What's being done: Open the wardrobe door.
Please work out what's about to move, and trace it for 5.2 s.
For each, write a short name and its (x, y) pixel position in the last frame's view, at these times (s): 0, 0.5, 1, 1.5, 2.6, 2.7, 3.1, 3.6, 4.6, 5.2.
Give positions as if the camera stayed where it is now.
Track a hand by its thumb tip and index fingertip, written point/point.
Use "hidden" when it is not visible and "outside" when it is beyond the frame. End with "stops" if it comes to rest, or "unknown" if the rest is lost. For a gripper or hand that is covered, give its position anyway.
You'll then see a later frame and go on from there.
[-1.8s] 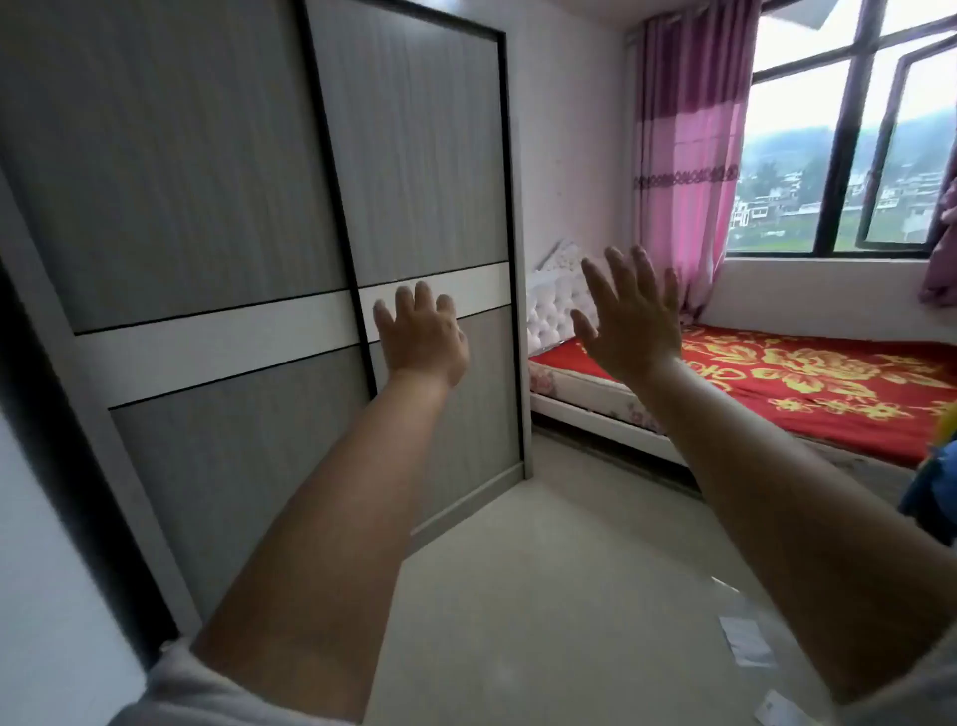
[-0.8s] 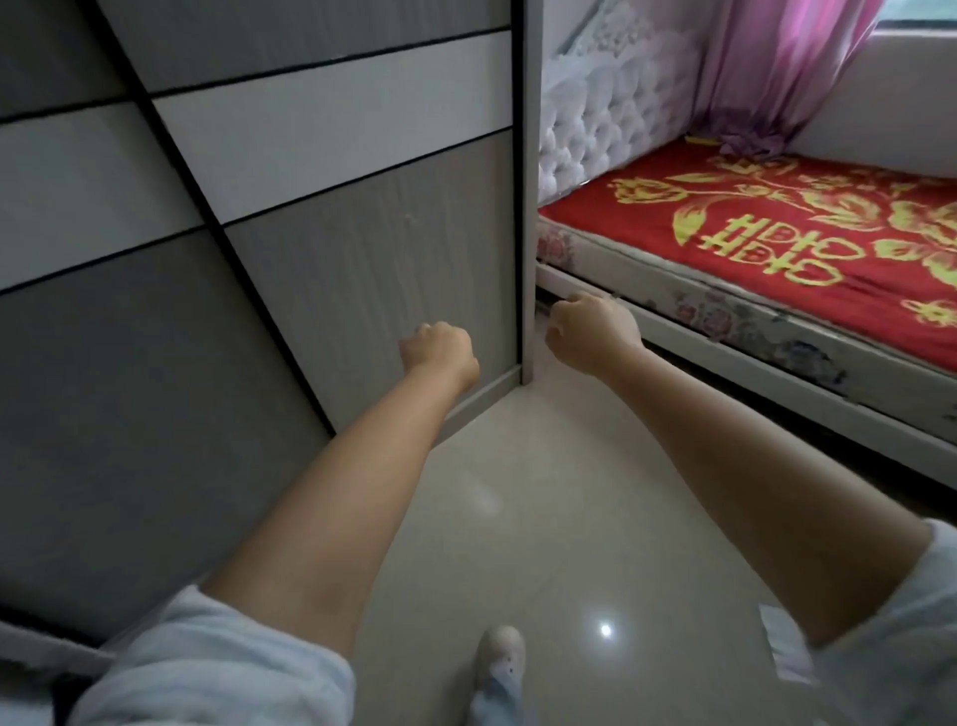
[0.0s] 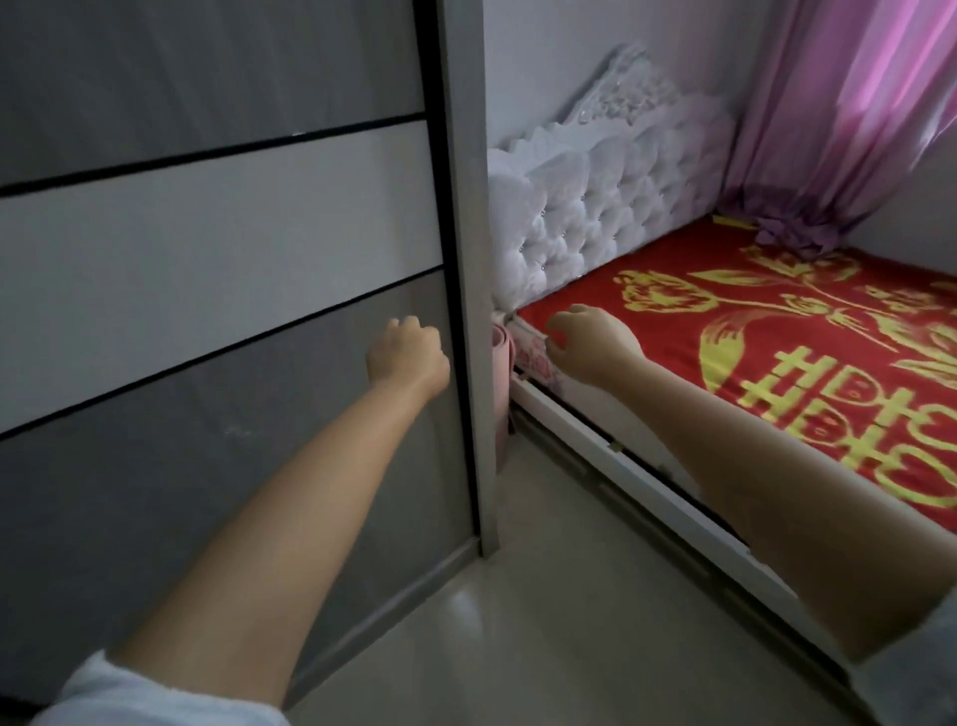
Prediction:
grey sliding wardrobe door with white stripe: (239, 254) (239, 254) (128, 195) (72, 205) outside outside outside outside outside outside
left hand: (429, 344)/(421, 338) (376, 178)/(366, 155) (373, 135)/(346, 86) (332, 147)/(338, 87) outside outside outside outside outside (196, 446)/(198, 448)
right hand: (551, 330)/(552, 340) (462, 145)/(472, 100) (440, 99)/(451, 47) (465, 107)/(469, 78) outside/(1, 86) outside outside outside outside (309, 414)/(325, 440)

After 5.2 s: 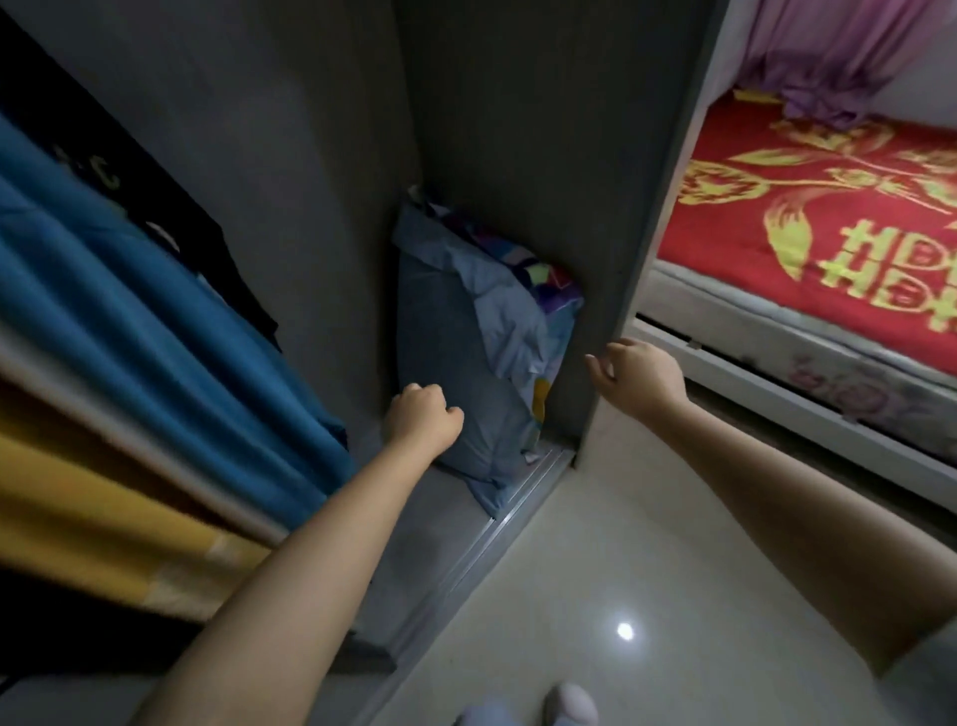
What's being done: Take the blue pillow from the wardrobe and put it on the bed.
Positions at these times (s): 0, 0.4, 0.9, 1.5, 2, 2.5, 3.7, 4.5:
blue pillow: (464, 359) (464, 359) (460, 335) (437, 370) (503, 401) (730, 436) (774, 131) (681, 248)
left hand: (444, 406)/(433, 408) (454, 306)/(444, 313) (465, 293)/(457, 292) (447, 329)/(459, 307) (528, 336)/(513, 345) (752, 328)/(755, 313) (763, 58)/(745, 64) (663, 189)/(645, 183)
right hand: (588, 349)/(608, 375) (547, 284)/(562, 298) (505, 302)/(526, 299) (498, 362)/(500, 363) (597, 391)/(603, 393) (898, 318)/(892, 317) (848, 75)/(847, 79) (704, 204)/(729, 212)

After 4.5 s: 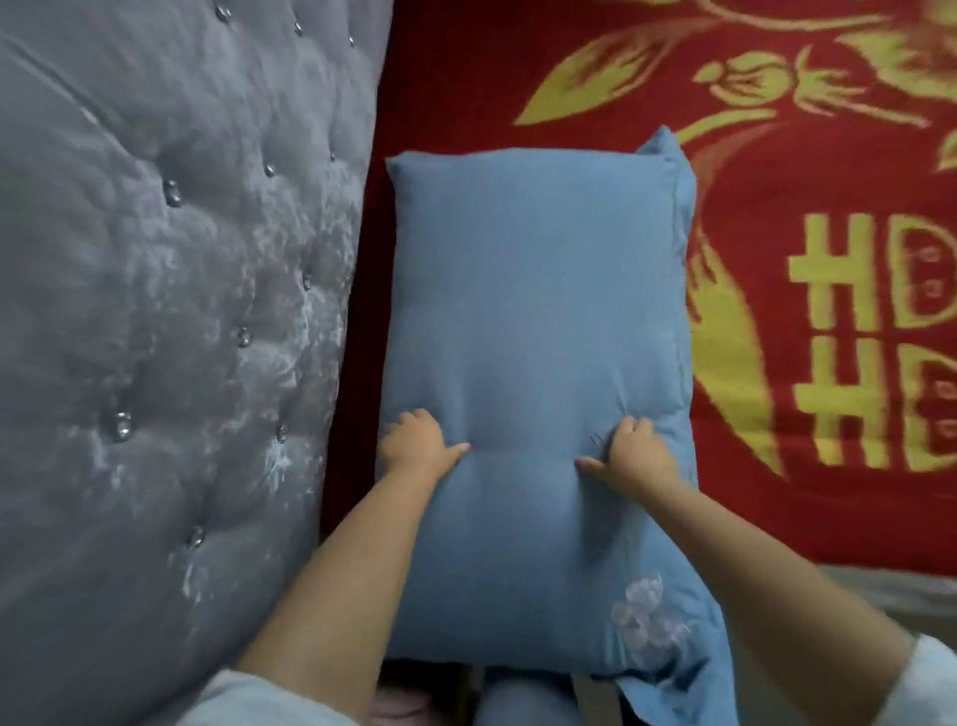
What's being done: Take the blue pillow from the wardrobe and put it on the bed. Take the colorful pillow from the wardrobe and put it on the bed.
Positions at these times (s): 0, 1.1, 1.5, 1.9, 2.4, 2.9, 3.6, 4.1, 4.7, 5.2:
blue pillow: (538, 412) (518, 339) (514, 24) (513, 3) (551, 23) stops
left hand: (465, 442)/(414, 417) (346, 89)/(342, 125) outside (400, 52)/(396, 44) outside (495, 715)/(437, 648) unknown
right hand: (575, 459)/(628, 430) (666, 48)/(655, 123) outside unknown

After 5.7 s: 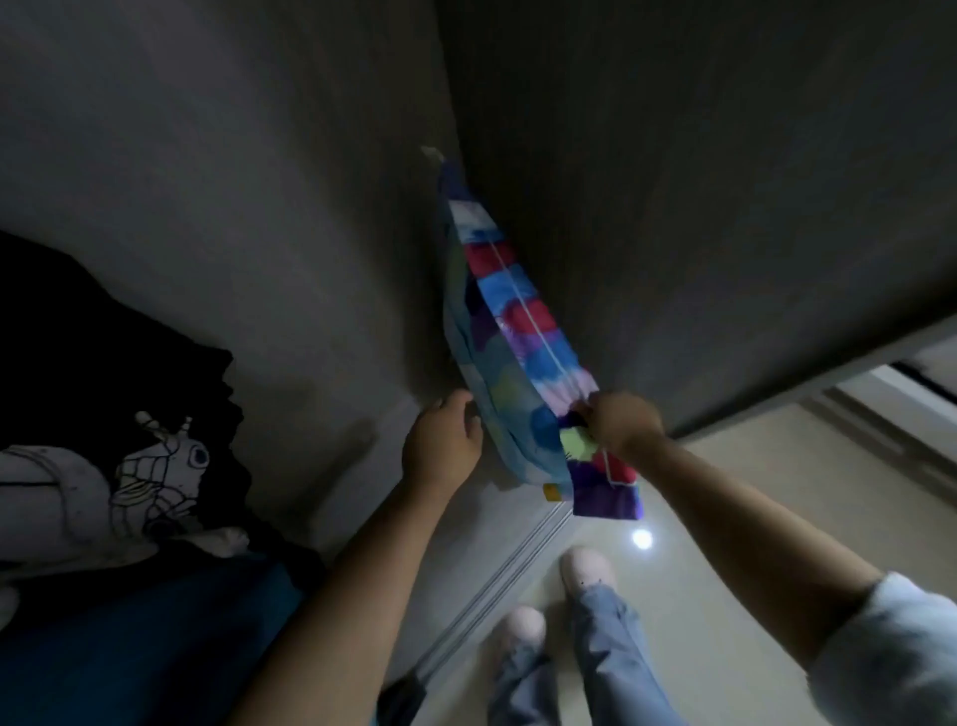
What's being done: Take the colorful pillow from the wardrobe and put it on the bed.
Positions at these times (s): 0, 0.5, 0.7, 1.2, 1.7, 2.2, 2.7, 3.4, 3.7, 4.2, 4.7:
colorful patterned pillow: (523, 359) (565, 555) (686, 630) outside outside outside outside (915, 136) (917, 135) (928, 56) (885, 93)
left hand: (469, 413)/(463, 391) (566, 555)/(568, 511) (704, 606)/(663, 613) outside outside unknown
right hand: (573, 405)/(592, 411) (691, 609)/(713, 635) (880, 688)/(893, 705) outside unknown

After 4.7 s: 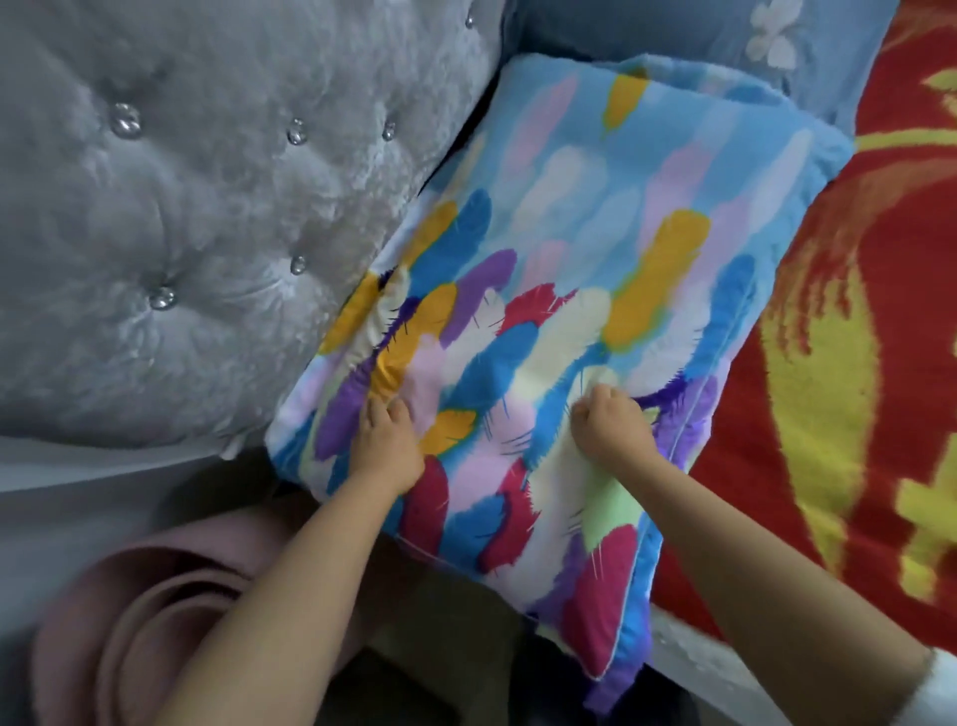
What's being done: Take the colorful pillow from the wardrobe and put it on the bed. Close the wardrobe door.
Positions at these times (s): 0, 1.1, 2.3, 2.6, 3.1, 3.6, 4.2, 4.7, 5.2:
colorful patterned pillow: (546, 337) outside stops

